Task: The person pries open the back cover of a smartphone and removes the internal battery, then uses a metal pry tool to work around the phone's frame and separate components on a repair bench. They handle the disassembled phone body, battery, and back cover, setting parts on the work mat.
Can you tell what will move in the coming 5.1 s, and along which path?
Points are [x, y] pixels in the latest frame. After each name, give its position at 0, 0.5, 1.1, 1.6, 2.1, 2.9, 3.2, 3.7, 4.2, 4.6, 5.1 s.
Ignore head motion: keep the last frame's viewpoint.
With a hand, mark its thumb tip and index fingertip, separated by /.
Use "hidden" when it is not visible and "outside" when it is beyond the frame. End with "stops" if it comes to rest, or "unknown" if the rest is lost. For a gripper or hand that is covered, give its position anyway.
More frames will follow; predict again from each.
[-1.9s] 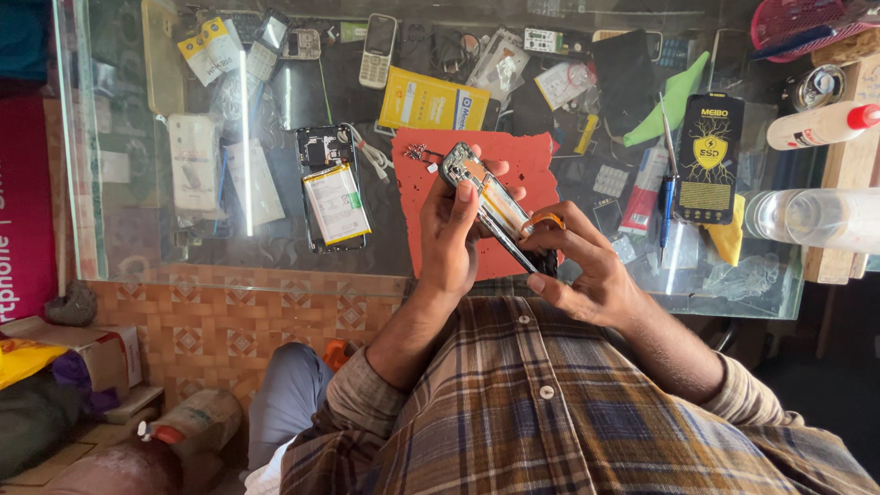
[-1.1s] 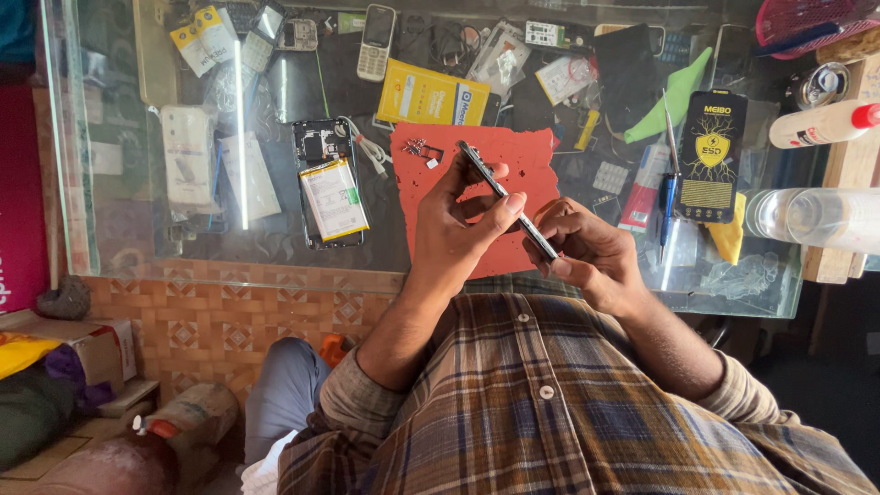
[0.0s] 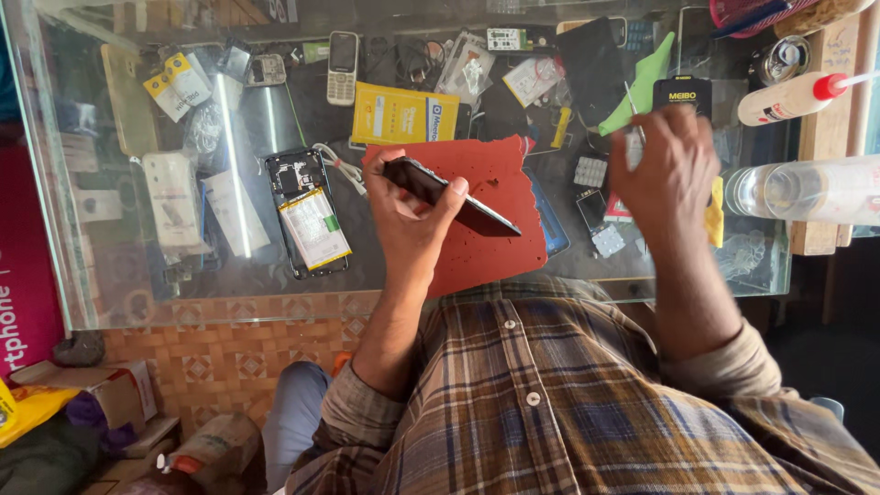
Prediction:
smartphone mid-frame chassis: [454, 191] [453, 193] [461, 229] [477, 248] [495, 243] [493, 238] [490, 240] [494, 240] [495, 239] [499, 246] [502, 263]
phone display panel with orange flex cable: [451, 201] [451, 203] [493, 218] [497, 234] [499, 229] [512, 240] [511, 240] [507, 235] [507, 230] [509, 240] [513, 258]
long metal pry tool: [635, 115] [607, 124] [556, 138] [551, 136] [551, 129] [595, 192] [577, 196] [570, 183] [575, 189] [559, 212] [617, 255]
left hand: [461, 183]/[402, 149] [449, 181]/[398, 156] [469, 257]/[420, 226] [481, 275]/[458, 230] [487, 290]/[487, 242] [497, 286]/[494, 245] [498, 286]/[493, 247] [492, 282]/[485, 229] [498, 286]/[497, 211] [484, 309]/[496, 224] [500, 298]/[495, 241]
right hand: [617, 140]/[631, 137] [611, 122]/[627, 115] [568, 142]/[578, 137] [587, 134]/[583, 127] [580, 129]/[585, 121] [572, 201]/[572, 194] [559, 203]/[556, 200] [545, 194]/[545, 194] [553, 196]/[547, 197] [527, 217]/[531, 205] [546, 234]/[559, 225]

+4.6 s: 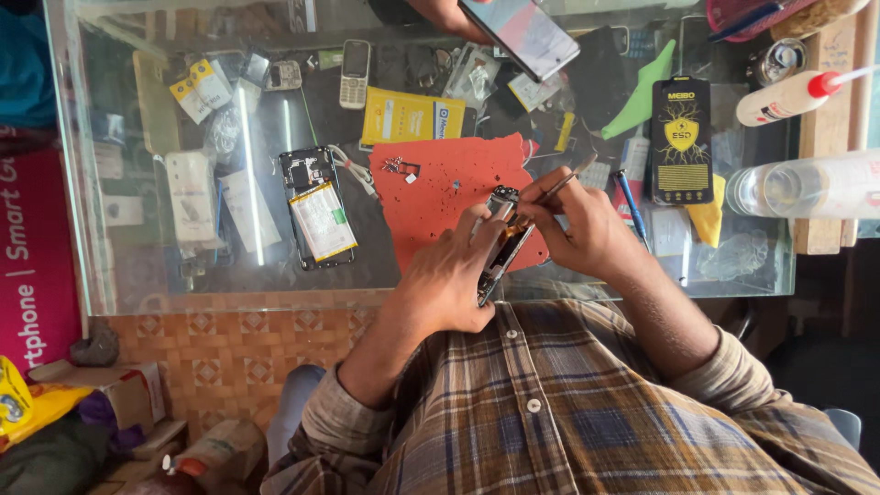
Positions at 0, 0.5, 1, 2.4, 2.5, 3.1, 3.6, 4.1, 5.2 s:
smartphone mid-frame chassis: [502, 239] [504, 254] [504, 225] [473, 258] [478, 259] [480, 237] [487, 216] [494, 201] [513, 168]
phone display panel with orange flex cable: [512, 234] [515, 250] [530, 232] [499, 263] [503, 263] [505, 241] [498, 225] [492, 205] [502, 172]
long metal pry tool: [557, 188] [583, 209] [588, 190] [580, 243] [584, 241] [587, 211] [608, 193] [634, 206] [663, 171]
left hand: [486, 304]/[499, 217] [502, 290]/[497, 232] [533, 250]/[468, 183] [501, 278]/[457, 241] [507, 280]/[460, 240] [508, 258]/[442, 216] [520, 235]/[449, 192] [527, 218]/[454, 169] [543, 187]/[471, 132]
right hand: [529, 209]/[533, 197] [549, 226]/[561, 216] [570, 195]/[582, 188] [527, 250]/[550, 248] [528, 250]/[551, 247] [538, 227]/[557, 222] [556, 213]/[588, 180] [623, 236]/[617, 211] [585, 175]/[601, 163]

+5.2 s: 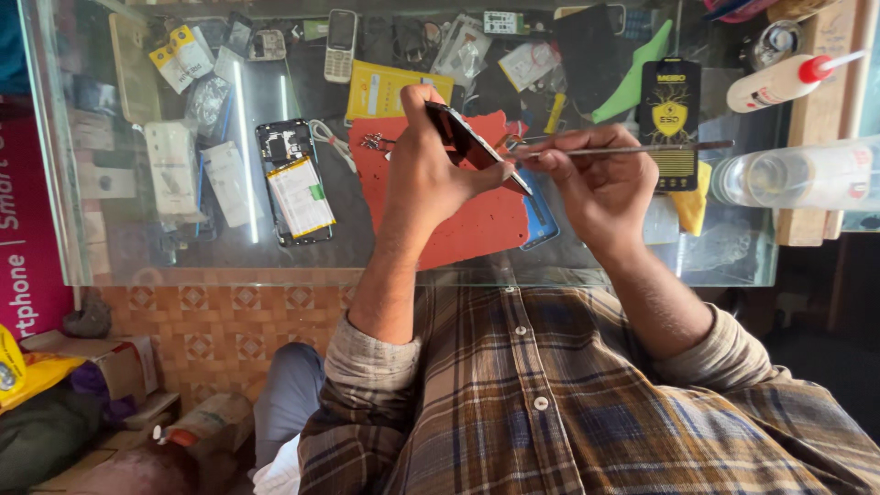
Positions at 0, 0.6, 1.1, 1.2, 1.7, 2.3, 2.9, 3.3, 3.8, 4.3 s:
smartphone mid-frame chassis: [481, 144] [460, 131] [458, 121] [459, 122] [458, 128] [456, 142] [449, 145] [444, 138] [440, 127] [470, 147]
phone display panel with orange flex cable: [470, 148] [449, 135] [448, 128] [449, 128] [448, 134] [451, 146] [445, 149] [440, 141] [435, 133] [467, 149]
long metal pry tool: [626, 150] [550, 183] [495, 214] [501, 172] [475, 220] [546, 124] [534, 133] [531, 146] [519, 159] [555, 131]
left hand: [511, 165]/[439, 106] [501, 156]/[427, 102] [501, 143]/[424, 97] [499, 149]/[424, 94] [499, 148]/[424, 102] [486, 167]/[421, 80] [467, 168]/[417, 92] [468, 165]/[414, 91] [483, 146]/[406, 75] [493, 152]/[438, 79]
right hand: [550, 153]/[566, 141] [506, 167]/[528, 168] [488, 166]/[496, 175] [498, 157]/[510, 161] [481, 166]/[488, 182] [499, 149]/[515, 146] [491, 160]/[507, 153] [490, 157]/[503, 157] [482, 161]/[503, 160] [520, 155]/[544, 145]

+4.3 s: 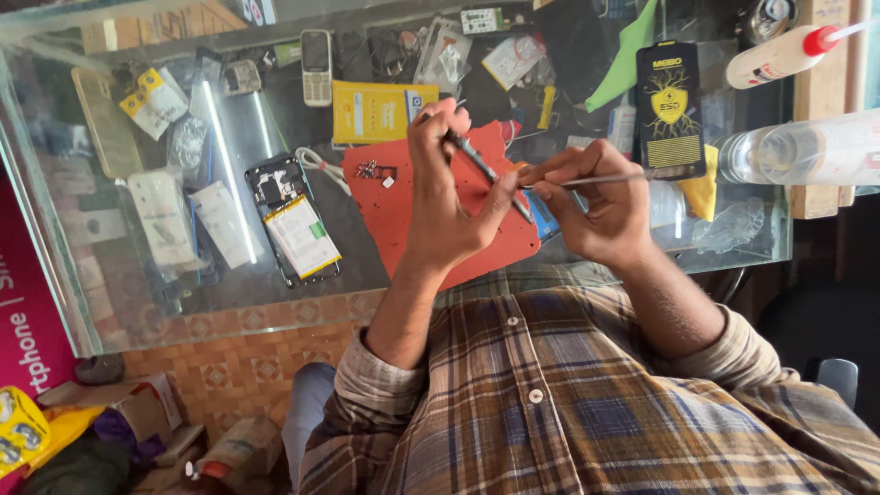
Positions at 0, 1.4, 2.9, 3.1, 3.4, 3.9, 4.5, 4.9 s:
smartphone mid-frame chassis: [488, 173] [439, 158] [482, 130] [483, 130] [484, 129] [477, 133] [467, 144] [461, 144]
phone display panel with orange flex cable: [485, 176] [443, 176] [472, 135] [474, 135] [477, 134] [471, 138] [463, 153] [454, 159]
long metal pry tool: [605, 179] [606, 99] stops
grimy brown squeeze bottle: hidden hidden [608, 175] [612, 173] [616, 170] [606, 172] [572, 186] [628, 138]
left hand: [511, 174]/[448, 110] [500, 177]/[433, 130] [487, 144]/[472, 102] unknown
right hand: [543, 177]/[568, 165] outside [583, 184]/[638, 142] [582, 182]/[640, 139] [586, 181]/[644, 135] [578, 181]/[627, 146] [554, 198]/[581, 161] [621, 161]/[657, 129]

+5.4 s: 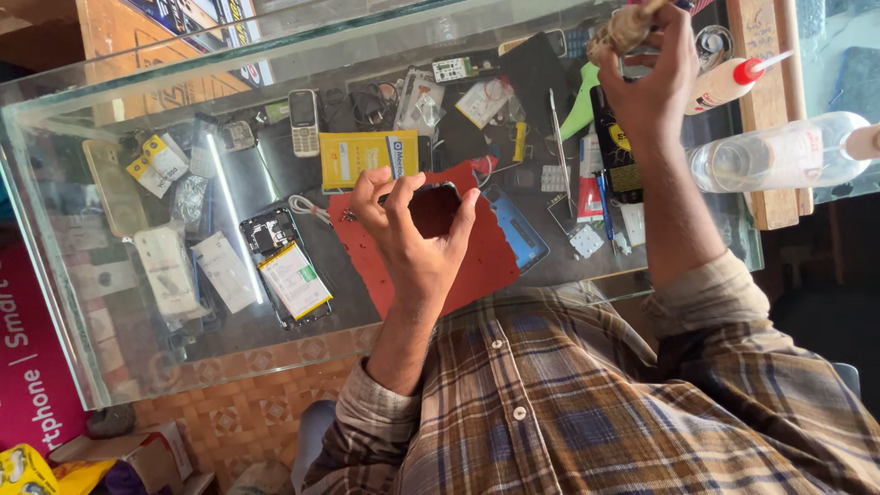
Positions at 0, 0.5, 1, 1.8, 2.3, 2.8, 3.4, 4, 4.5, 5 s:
smartphone mid-frame chassis: [435, 199] [437, 193] [431, 190] [425, 258] [417, 254] [409, 248] [411, 223] [435, 162] [481, 190] [526, 160]
phone display panel with orange flex cable: [433, 212] [438, 207] [431, 203] [447, 258] [441, 257] [438, 249] [422, 248] [405, 174] [412, 222] [382, 227]
long metal pry tool: [561, 151] [552, 135] [530, 136] [523, 202] [502, 206] [492, 200] [536, 183] [498, 236] [565, 211] [593, 203]
left hand: [473, 194]/[414, 175] [480, 191]/[424, 168] [468, 188]/[414, 168] [456, 292]/[403, 270] [453, 276]/[397, 265] [441, 265]/[384, 253] [439, 240]/[349, 193] [410, 205]/[391, 174] [397, 222]/[395, 200] [367, 240]/[356, 210]
right hand: [612, 53]/[649, 6] [556, 160]/[573, 163] [535, 158]/[553, 161] [488, 229]/[496, 218] [474, 232]/[484, 219] [466, 227]/[475, 214] [501, 188]/[507, 185] [467, 198]/[472, 185] [517, 177]/[508, 173] [560, 161]/[552, 159]

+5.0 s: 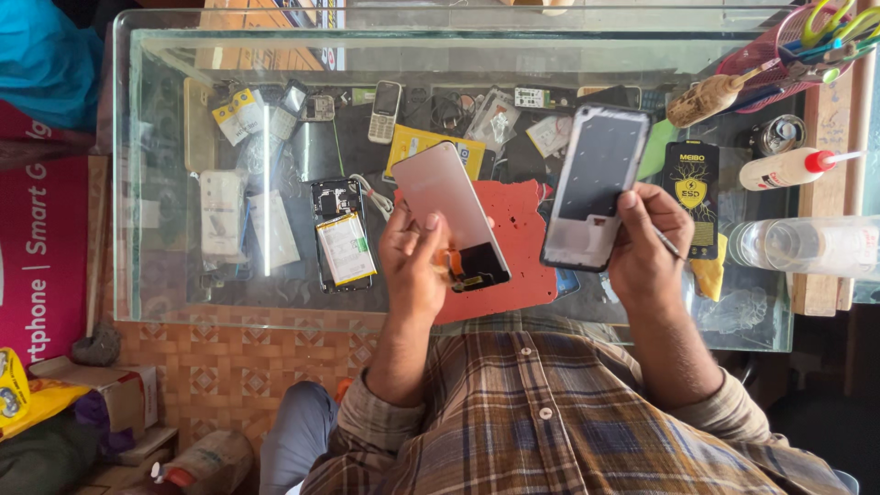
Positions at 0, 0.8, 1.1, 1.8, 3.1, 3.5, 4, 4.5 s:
smartphone mid-frame chassis: [595, 188] [600, 190] [598, 191] [594, 196] [494, 253] stops
phone display panel with orange flex cable: [450, 216] [453, 226] [440, 219] [366, 191] [353, 169] stops
long metal pry tool: [660, 237] [671, 235] [668, 240] [676, 248] [615, 182] [627, 206] stops
left hand: [436, 223]/[432, 195] [437, 242]/[441, 234] [423, 230]/[423, 210] [349, 208]/[330, 169] [489, 222]/[488, 212] [493, 214]/[486, 192] [493, 216]/[487, 198] [490, 215]/[488, 199]
right hand: [628, 197]/[621, 194] [642, 197]/[633, 193] [638, 201]/[628, 195] [633, 200]/[620, 199] [620, 232]/[608, 186] [683, 181]/[691, 161] unknown

